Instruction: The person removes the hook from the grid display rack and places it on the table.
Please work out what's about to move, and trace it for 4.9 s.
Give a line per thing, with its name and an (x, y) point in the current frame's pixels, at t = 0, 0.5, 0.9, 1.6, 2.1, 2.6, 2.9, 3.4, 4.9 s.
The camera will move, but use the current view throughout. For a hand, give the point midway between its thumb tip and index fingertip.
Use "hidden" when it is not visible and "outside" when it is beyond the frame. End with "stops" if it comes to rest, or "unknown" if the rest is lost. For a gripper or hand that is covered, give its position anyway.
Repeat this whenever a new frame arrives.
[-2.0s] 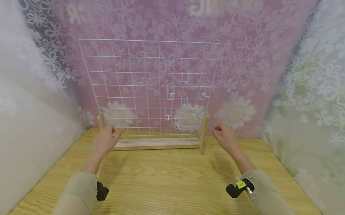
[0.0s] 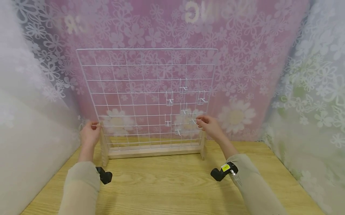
white wire hook: (193, 121) (192, 121) (193, 121) (193, 121) (193, 120) (194, 121) (192, 125) (185, 137) (164, 172)
right hand: (199, 119) (198, 120) (196, 120) (196, 120) (199, 118) (201, 125) (199, 129) (193, 141) (171, 173)

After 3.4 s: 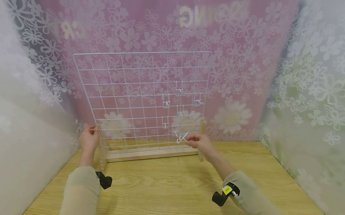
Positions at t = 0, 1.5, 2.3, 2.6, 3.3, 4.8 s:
white wire hook: (182, 138) (162, 174) (161, 176) (160, 177) stops
right hand: (190, 142) (169, 174) (168, 176) (167, 177) (168, 177) (185, 149)

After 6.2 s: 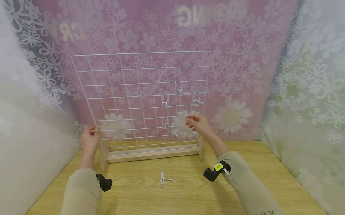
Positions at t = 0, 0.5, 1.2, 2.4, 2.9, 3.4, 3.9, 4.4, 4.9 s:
white wire hook: (180, 113) (180, 113) (179, 113) (181, 112) (183, 115) (185, 122) (186, 139) (185, 156) (182, 167)
right hand: (190, 118) (186, 112) (182, 112) (185, 112) (189, 118) (192, 126) (193, 142) (192, 158) (190, 169)

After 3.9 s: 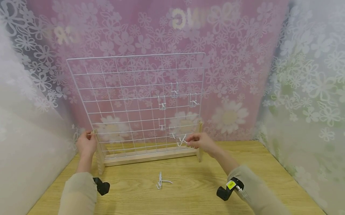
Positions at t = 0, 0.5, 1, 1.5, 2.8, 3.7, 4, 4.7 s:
white wire hook: (183, 140) (182, 157) (179, 168) (177, 175) (176, 178) stops
right hand: (190, 143) (189, 158) (187, 170) (185, 175) (183, 178) (182, 176) (184, 172) (185, 148)

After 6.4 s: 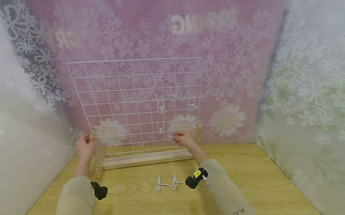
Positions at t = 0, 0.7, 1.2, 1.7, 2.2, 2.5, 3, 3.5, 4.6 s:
white wire hook: (171, 138) (171, 138) (170, 138) (171, 138) (173, 136) (176, 136) (183, 136) (189, 140) (193, 150)
right hand: (176, 136) (175, 137) (175, 137) (175, 137) (177, 135) (181, 135) (188, 135) (194, 139) (201, 151)

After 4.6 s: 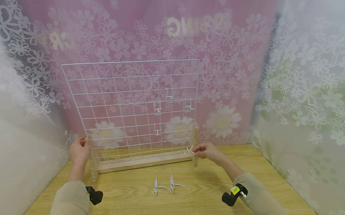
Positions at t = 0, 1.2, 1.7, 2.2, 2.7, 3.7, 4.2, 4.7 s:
white wire hook: (190, 151) (190, 169) (190, 177) (189, 180) stops
right hand: (197, 152) (198, 169) (198, 176) (197, 179) (196, 179) (196, 174) (192, 158) (184, 145)

